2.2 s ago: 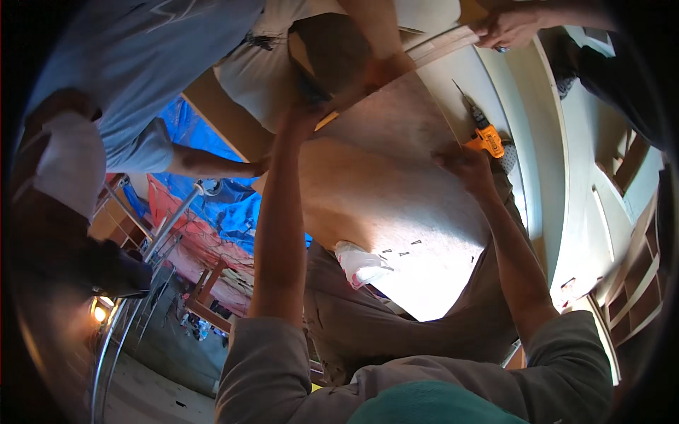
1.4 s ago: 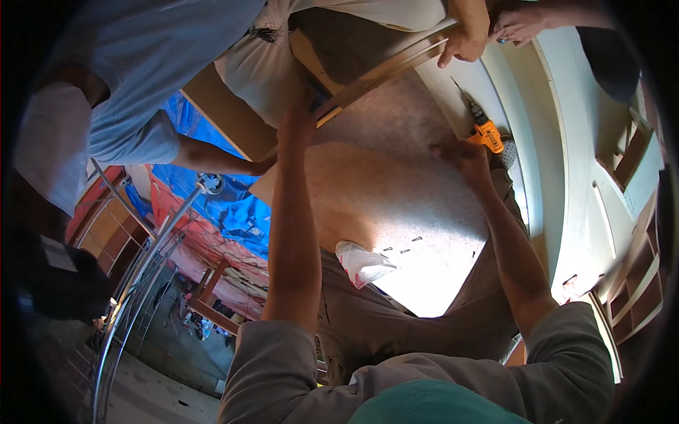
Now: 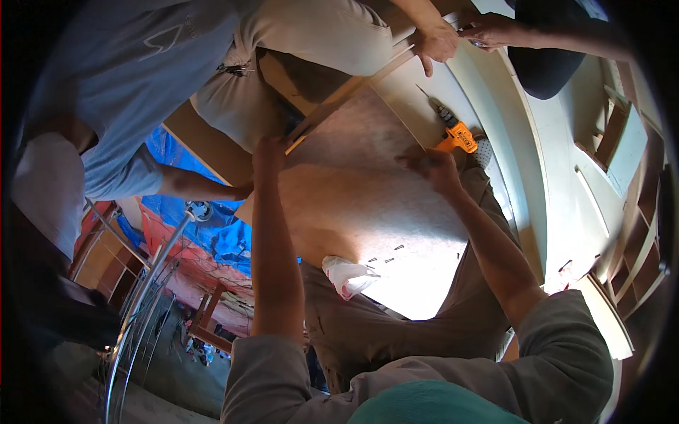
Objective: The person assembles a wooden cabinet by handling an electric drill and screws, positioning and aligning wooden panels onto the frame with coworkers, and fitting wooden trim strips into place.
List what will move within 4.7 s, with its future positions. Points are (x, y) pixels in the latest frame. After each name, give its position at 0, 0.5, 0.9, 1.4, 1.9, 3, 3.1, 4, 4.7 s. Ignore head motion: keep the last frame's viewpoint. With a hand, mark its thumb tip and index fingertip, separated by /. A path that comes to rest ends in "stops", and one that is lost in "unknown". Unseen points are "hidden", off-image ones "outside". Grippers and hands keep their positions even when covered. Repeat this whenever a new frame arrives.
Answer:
left hand: (292, 140)/(287, 142) (293, 139)/(284, 142) (297, 138)/(286, 143) (285, 144)/(282, 144) (285, 144)/(284, 144) (294, 139)/(287, 137) (294, 139)/(286, 137) (291, 133)/(287, 133) (294, 122)/(278, 111)
right hand: (409, 164)/(409, 159) (408, 162)/(406, 155) (407, 161)/(407, 155) (409, 160)/(406, 154) (418, 132)/(412, 129) (418, 125)/(417, 125) stops

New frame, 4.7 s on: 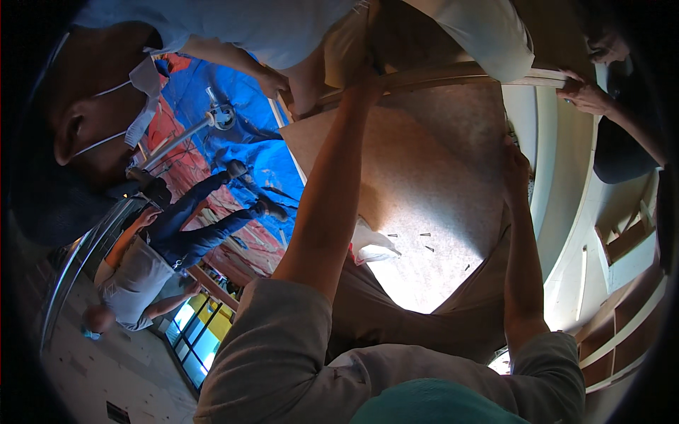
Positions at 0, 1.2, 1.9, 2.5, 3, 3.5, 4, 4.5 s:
long wooden trim strip: (424, 77) (436, 69) (439, 65) (441, 69) (427, 73) (390, 84) stops
left hand: (384, 72)/(372, 54) (371, 77)/(367, 67) (386, 86)/(372, 77) (410, 81)/(395, 79) (419, 82)/(398, 65) (332, 184)/(330, 176) (318, 182)/(326, 178) (322, 188)/(331, 185)
right hand: (507, 138)/(499, 138) (494, 137)/(487, 135) (551, 86)/(534, 83) (553, 77)/(540, 70) (558, 80)/(543, 77) (432, 166)/(437, 165) (322, 122)/(318, 104) (317, 135)/(327, 111)

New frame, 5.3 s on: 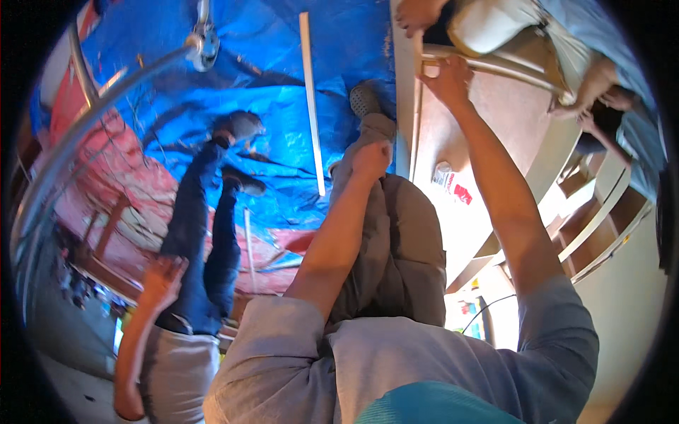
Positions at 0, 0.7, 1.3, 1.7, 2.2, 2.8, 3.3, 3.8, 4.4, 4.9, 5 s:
long wooden trim strip: (493, 67) (500, 67) (497, 77) (468, 67) (477, 70) (495, 78) (507, 70) (510, 61) (519, 68) stops
large curved plywood panel: (472, 175) (472, 175) (472, 175) (472, 175) (459, 182) (469, 187) (468, 183) (464, 177) (470, 179) stops
left hand: (388, 148)/(386, 149) (426, 62)/(418, 61) (441, 89)/(430, 76) (462, 86)/(433, 67) (457, 83)/(442, 69) (447, 80)/(438, 72) (444, 59)/(441, 61) (444, 53)/(445, 52) (448, 49)/(454, 52) (435, 70)/(446, 86) (435, 70)/(445, 86)
right hand: (420, 76)/(440, 59) (430, 78)/(435, 63) (384, 87)/(399, 80) (425, 48)/(435, 53) (439, 49)/(437, 52) (433, 54)/(439, 56) (438, 51)/(446, 53) (439, 42)/(455, 51) stops

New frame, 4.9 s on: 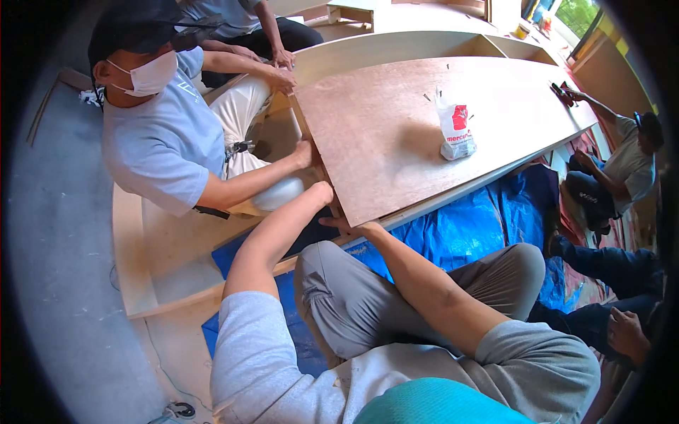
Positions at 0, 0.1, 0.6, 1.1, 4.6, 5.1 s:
right hand: (322, 221)/(329, 204) (321, 223)/(329, 201) (321, 227)/(337, 221) (329, 219)/(335, 201) (348, 206)/(340, 206) (341, 224)/(336, 209)

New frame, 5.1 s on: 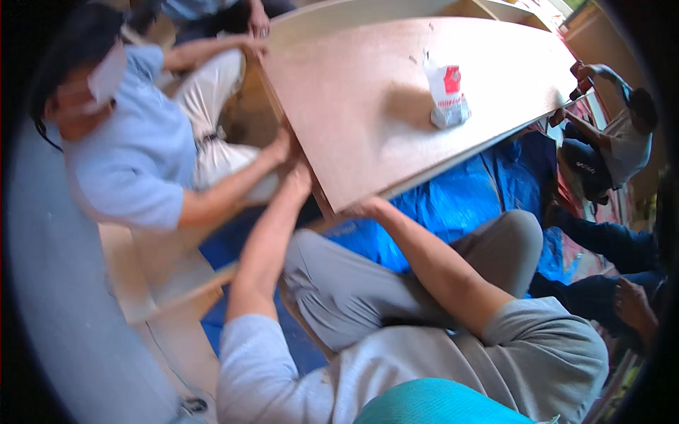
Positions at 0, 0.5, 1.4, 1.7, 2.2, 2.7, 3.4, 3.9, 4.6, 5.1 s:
long wooden trim strip: (280, 114) (296, 127) (292, 125) (298, 135) (290, 122) (288, 117) (303, 125) (300, 128) (303, 124) (317, 123)
large curved plywood panel: (424, 90) (407, 113) (410, 111) (401, 115) (403, 113) (414, 107) (425, 85) stops
right hand: (325, 206)/(319, 190) (331, 200)/(334, 193) (339, 201)/(332, 189) (341, 203)/(335, 192) (338, 200)/(333, 187) (332, 193)/(330, 177) (334, 188)/(338, 198) (328, 191)/(333, 198) (330, 186)/(338, 187) (345, 180)/(352, 181)

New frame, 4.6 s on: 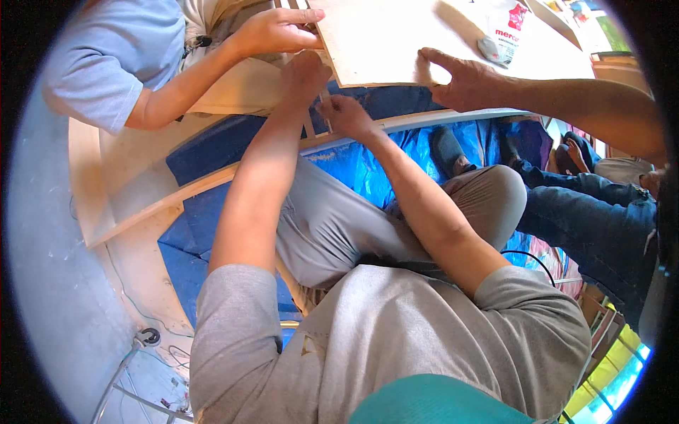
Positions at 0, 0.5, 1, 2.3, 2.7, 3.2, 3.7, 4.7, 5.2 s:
long wooden trim strip: (303, 37) (319, 39) (310, 45) (301, 57) (284, 16) (287, 28) (290, 35) (293, 39) (288, 26)
left hand: (326, 65)/(318, 64) (345, 58)/(339, 52) (323, 65)/(307, 60) (315, 94)/(306, 93) (313, 92)/(302, 88) (318, 93)/(308, 101) (319, 99)/(306, 108) (321, 112)/(306, 117) (319, 122)/(311, 125)
right hand: (317, 107)/(324, 110) (335, 103)/(341, 107) (326, 103)/(331, 105) (309, 111)/(311, 110) (303, 115)/(305, 110) (308, 120)/(312, 111) (312, 130)/(320, 128) (315, 136)/(325, 129) (312, 138)/(316, 134)

